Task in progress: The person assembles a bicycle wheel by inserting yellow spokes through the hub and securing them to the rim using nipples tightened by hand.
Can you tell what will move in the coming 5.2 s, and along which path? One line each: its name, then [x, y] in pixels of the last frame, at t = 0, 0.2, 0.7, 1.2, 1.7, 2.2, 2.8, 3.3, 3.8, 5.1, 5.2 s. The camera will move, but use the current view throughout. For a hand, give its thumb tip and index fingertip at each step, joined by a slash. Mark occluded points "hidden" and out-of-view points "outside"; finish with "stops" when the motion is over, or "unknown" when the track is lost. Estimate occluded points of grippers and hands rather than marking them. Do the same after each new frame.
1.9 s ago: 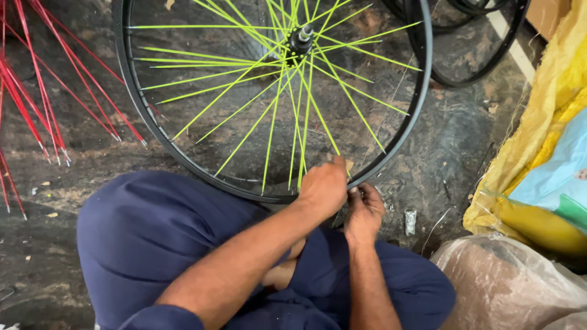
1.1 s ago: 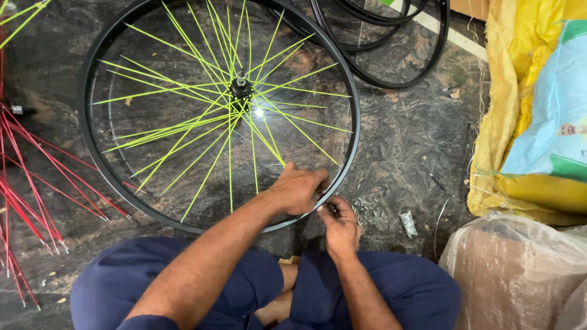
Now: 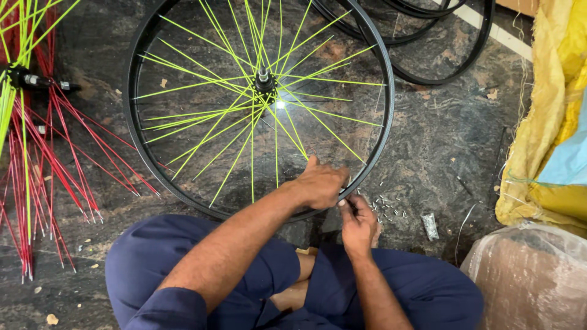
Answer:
left hand: [339, 202]/[339, 179] [338, 202]/[341, 178] [335, 199]/[345, 182] [331, 191]/[334, 187] [322, 186]/[329, 185] [328, 192]/[332, 187] [330, 193]/[336, 185] [327, 194]/[334, 184] [331, 190]/[338, 181] [331, 196]/[336, 183] [331, 196]/[337, 183]

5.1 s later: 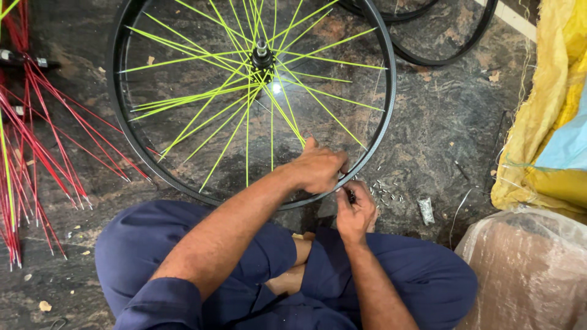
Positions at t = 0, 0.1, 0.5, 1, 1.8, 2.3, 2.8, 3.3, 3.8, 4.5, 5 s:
black bicycle wheel with yellow spokes: [251, 74] [251, 75] [252, 76] [253, 75] [263, 70] [265, 68] [240, 72] stops
left hand: [334, 182]/[340, 169] [335, 182]/[340, 169] [337, 178]/[343, 171] [338, 179]/[345, 169] [327, 154]/[316, 155] [322, 176]/[313, 165] [327, 164]/[317, 159] stops
right hand: [340, 190]/[342, 187] [340, 190]/[343, 187] [341, 188]/[344, 184] [341, 188]/[345, 182] [345, 174]/[343, 177] [351, 189]/[349, 183] [347, 184]/[345, 183] [343, 188]/[344, 181] [343, 186]/[342, 180] [341, 186]/[341, 184] [333, 186]/[334, 179]

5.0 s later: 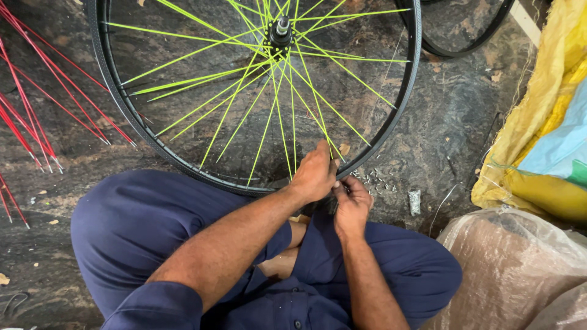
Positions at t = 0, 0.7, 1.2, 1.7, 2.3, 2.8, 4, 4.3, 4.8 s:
black bicycle wheel with yellow spokes: [256, 38] [253, 38] [254, 32] [252, 28] [249, 27] [252, 39] [259, 33] [261, 33] [266, 31]
left hand: [336, 162]/[328, 155] [335, 162]/[326, 155] [344, 149]/[332, 149] [340, 150]/[331, 145] [335, 162]/[329, 147] [339, 164]/[339, 146] [338, 164]/[350, 155] stops
right hand: [336, 183]/[337, 176] [334, 182]/[335, 175] [338, 179]/[343, 174] [338, 178]/[344, 172] [335, 178]/[340, 174] [338, 177]/[341, 171] [335, 177]/[338, 175] [351, 173]/[352, 169] [364, 155]/[370, 148]

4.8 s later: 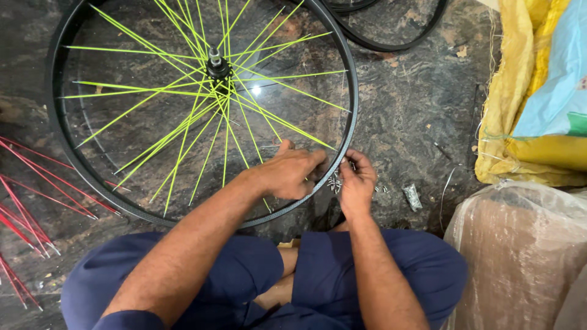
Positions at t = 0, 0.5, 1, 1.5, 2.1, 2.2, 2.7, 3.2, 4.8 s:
black bicycle wheel with yellow spokes: [203, 92] [205, 80] [218, 73] [222, 62] [213, 91] [214, 92] [205, 87] [205, 101] [300, 44]
left hand: [309, 182]/[317, 170] [322, 158]/[324, 148] [327, 144]/[326, 141] [325, 145]/[320, 141] [287, 208]/[287, 180] [279, 202]/[281, 179] [274, 198]/[275, 185] [283, 199]/[282, 188] outside
right hand: [341, 159]/[344, 151] [336, 155]/[337, 150] [336, 151]/[337, 145] [334, 153]/[337, 145] [345, 147]/[346, 144] [346, 149]/[348, 143] [304, 134]/[301, 127] [305, 143]/[310, 135] [309, 158]/[310, 118]

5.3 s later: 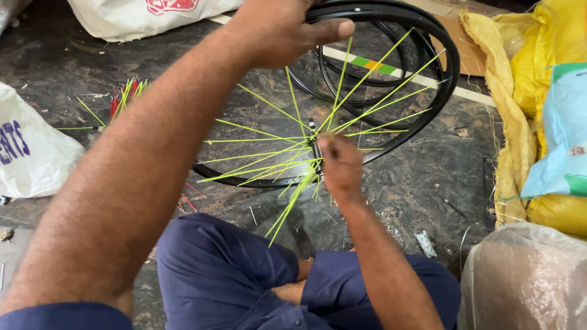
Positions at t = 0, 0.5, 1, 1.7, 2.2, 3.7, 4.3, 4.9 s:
black bicycle wheel with yellow spokes: [316, 101] [296, 111] [306, 93] [277, 121] [276, 132] stops
left hand: [347, 31]/[333, 4] [303, 67]/[297, 37] [289, 159]/[295, 131] [280, 117]/[286, 112] [274, 116]/[279, 117] [300, 142]/[278, 130] [296, 146]/[280, 134] [290, 142]/[283, 135]
right hand: [325, 142]/[324, 137] [310, 182]/[318, 158] [304, 174]/[308, 154] [340, 164]/[342, 152] [337, 155]/[337, 152] [306, 142]/[307, 142] [301, 135]/[303, 135] [309, 145]/[316, 130]

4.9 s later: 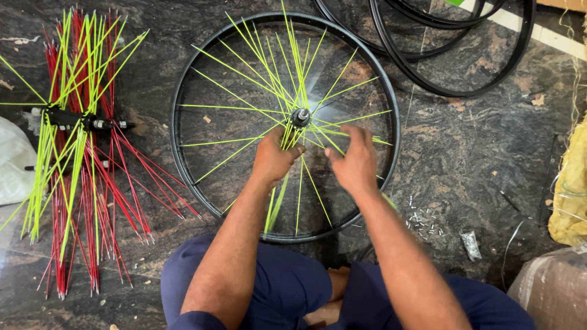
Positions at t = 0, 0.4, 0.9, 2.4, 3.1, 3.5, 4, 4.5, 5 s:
black bicycle wheel with yellow spokes: [285, 126] [290, 127] [302, 136] [272, 151] [277, 155] [278, 149] [271, 146] [269, 146] [274, 147]
left hand: [302, 149]/[292, 134] [302, 147]/[291, 127] [326, 182]/[328, 189] [357, 237]/[343, 233] [360, 240]/[348, 235] [360, 236]/[350, 231] [363, 238]/[350, 232] [362, 235]/[349, 232] [364, 240]/[352, 235]
right hand: [327, 154]/[339, 136] [307, 190]/[306, 190] [331, 235]/[321, 234] [391, 237]/[393, 233] [413, 255]/[406, 247] [384, 260]/[383, 252] [376, 254]/[378, 246] [370, 252]/[371, 246] [372, 252]/[377, 248]

